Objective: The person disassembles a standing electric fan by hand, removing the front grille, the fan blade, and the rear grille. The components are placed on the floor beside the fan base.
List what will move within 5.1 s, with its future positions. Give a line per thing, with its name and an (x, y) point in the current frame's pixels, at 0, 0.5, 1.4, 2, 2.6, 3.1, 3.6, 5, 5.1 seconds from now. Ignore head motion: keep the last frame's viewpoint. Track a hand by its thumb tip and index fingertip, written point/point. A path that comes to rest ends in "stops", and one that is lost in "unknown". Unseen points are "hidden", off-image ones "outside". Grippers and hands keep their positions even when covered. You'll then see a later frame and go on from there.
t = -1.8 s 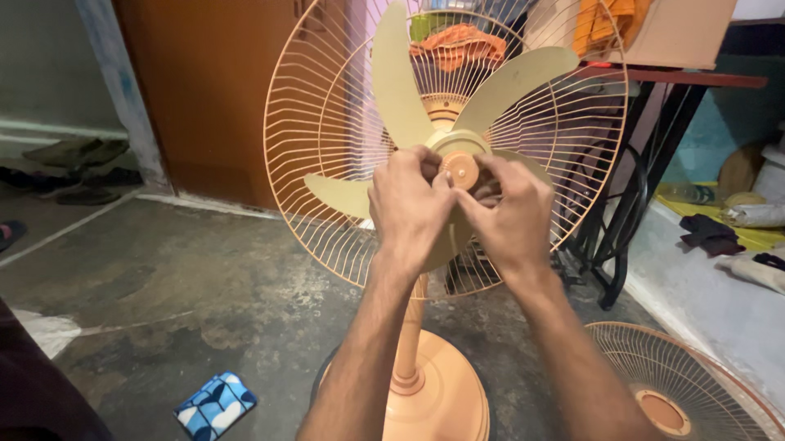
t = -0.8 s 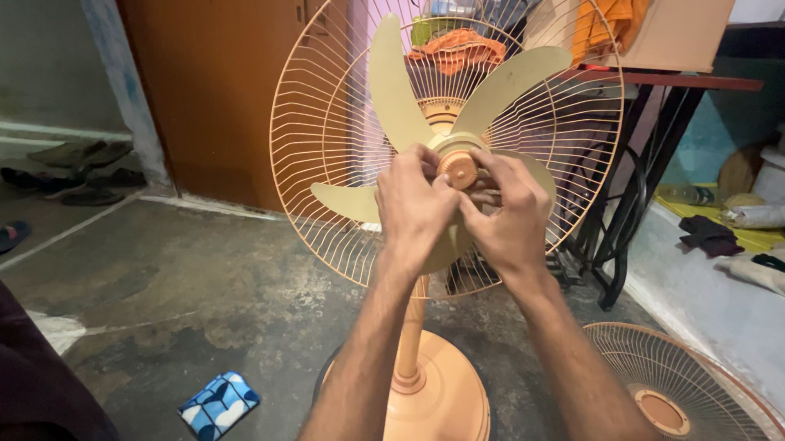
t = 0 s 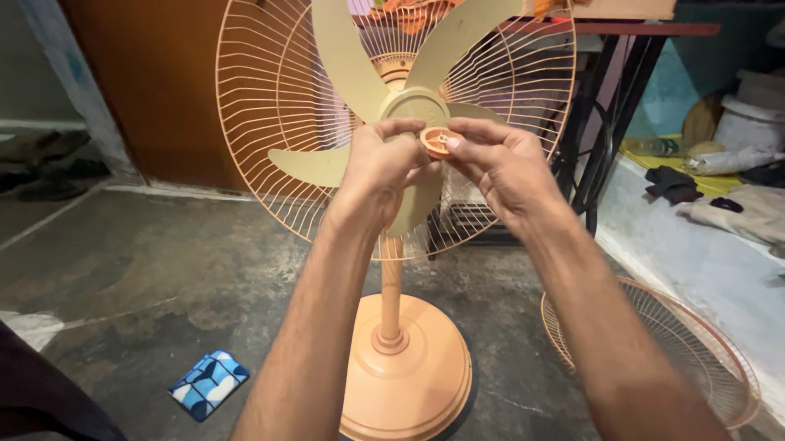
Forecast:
small round orange blade cap: (439, 141) (510, 170) (654, 266) (671, 346) (673, 424) outside outside stops
left hand: (426, 150)/(428, 122) (486, 161)/(496, 154) (633, 267)/(638, 256) (658, 345)/(657, 333) (669, 422)/(664, 415) outside/(661, 440) outside (596, 364)/(567, 293) (580, 353)/(553, 283)
right hand: (453, 140)/(449, 125) (544, 151)/(520, 150) (691, 258)/(659, 252) (696, 351)/(678, 337) (695, 439)/(681, 424) outside outside (609, 353)/(623, 312) (595, 341)/(609, 301)

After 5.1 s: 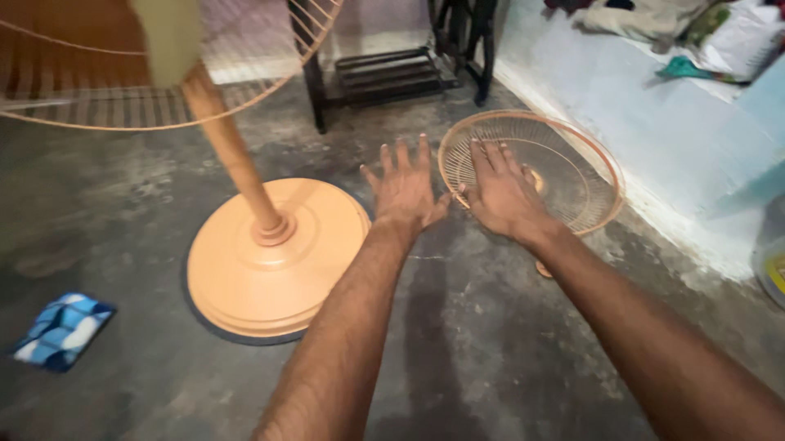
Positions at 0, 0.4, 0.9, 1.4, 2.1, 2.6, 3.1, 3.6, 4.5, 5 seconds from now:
beige five-blade fan propeller: (169, 31) (169, 31) (169, 31) (169, 31) outside outside outside outside stops
left hand: (451, 203)/(418, 134) (390, 181)/(350, 104) (353, 152)/(300, 67) (214, 16)/outside outside outside outside outside outside outside
right hand: (464, 187)/(476, 142) (405, 154)/(422, 98) (349, 111)/(370, 39) (202, 3)/outside outside outside outside outside outside outside

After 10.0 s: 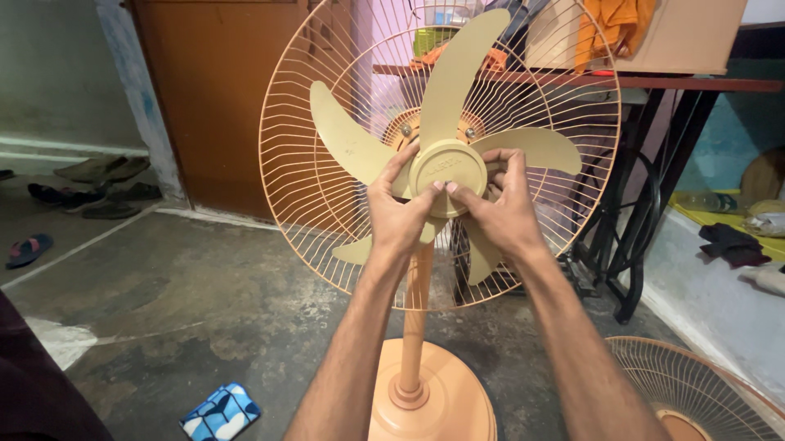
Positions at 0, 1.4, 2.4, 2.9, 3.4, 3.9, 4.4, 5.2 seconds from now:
beige five-blade fan propeller: (448, 178) (449, 180) (478, 185) (570, 218) (651, 259) (747, 248) outside outside
left hand: (440, 185)/(421, 141) (441, 188)/(422, 144) (465, 193)/(446, 148) (543, 229)/(555, 171) (605, 277)/(661, 248) (595, 296)/(608, 292) (648, 298)/(687, 265) (757, 371)/(764, 372)
right hand: (450, 187)/(485, 158) (455, 190)/(485, 159) (481, 192)/(514, 159) (643, 147)/(585, 183) (696, 222)/(666, 232) outside/(781, 233) outside outside

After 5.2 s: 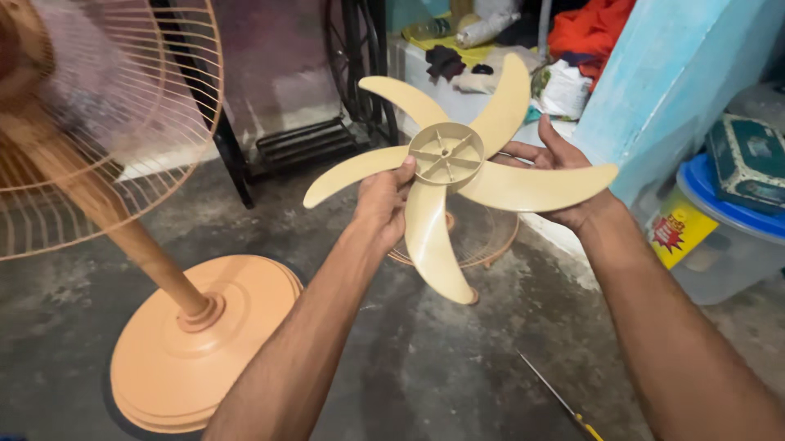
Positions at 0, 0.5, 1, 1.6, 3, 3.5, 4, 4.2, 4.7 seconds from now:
beige five-blade fan propeller: (445, 154) (558, 206) (576, 244) (563, 262) (486, 302) stops
left hand: (411, 159)/(420, 158) (465, 209)/(468, 209) (512, 256)/(506, 248) (521, 282)/(522, 282) (495, 247)/(471, 246) (359, 208)/(318, 195) (193, 213)/(145, 202) (137, 202)/(105, 189) outside
right hand: (546, 119)/(488, 148) (575, 222)/(538, 221) (566, 264)/(559, 272) (552, 294)/(551, 284) (495, 236)/(514, 229) (352, 191)/(379, 162) (193, 192)/(218, 157) (159, 182)/(182, 139) (47, 85)/(52, 57)

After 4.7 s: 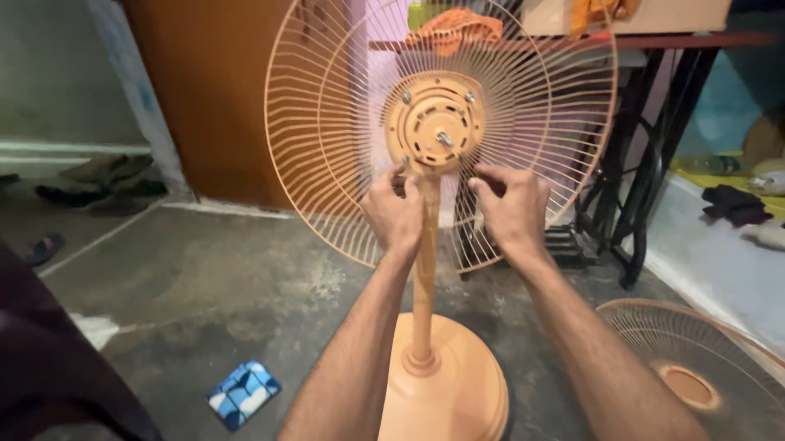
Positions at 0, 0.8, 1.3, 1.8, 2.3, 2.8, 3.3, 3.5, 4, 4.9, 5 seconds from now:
orange wire front grille: (688, 387) (688, 387) (688, 387) (688, 387) (688, 387) (688, 387) (688, 387) (688, 387) (688, 387) (689, 357) (688, 355)
left hand: (408, 177)/(399, 165) (403, 167)/(407, 166) (405, 168)/(405, 169) (402, 168)/(403, 173) (416, 176)/(411, 166) (535, 233)/(530, 178) (655, 299)/(632, 247) (658, 317)/(635, 268) (654, 333)/(613, 300) (632, 373)/(605, 354) (629, 374)/(607, 355)
right hand: (472, 178)/(479, 161) (465, 166)/(465, 156) (463, 166)/(467, 165) (462, 163)/(466, 153) (462, 167)/(469, 156) (536, 184)/(557, 153) (698, 255)/(742, 229) (721, 285)/(771, 263) (731, 336)/(784, 340) (766, 437)/outside outside

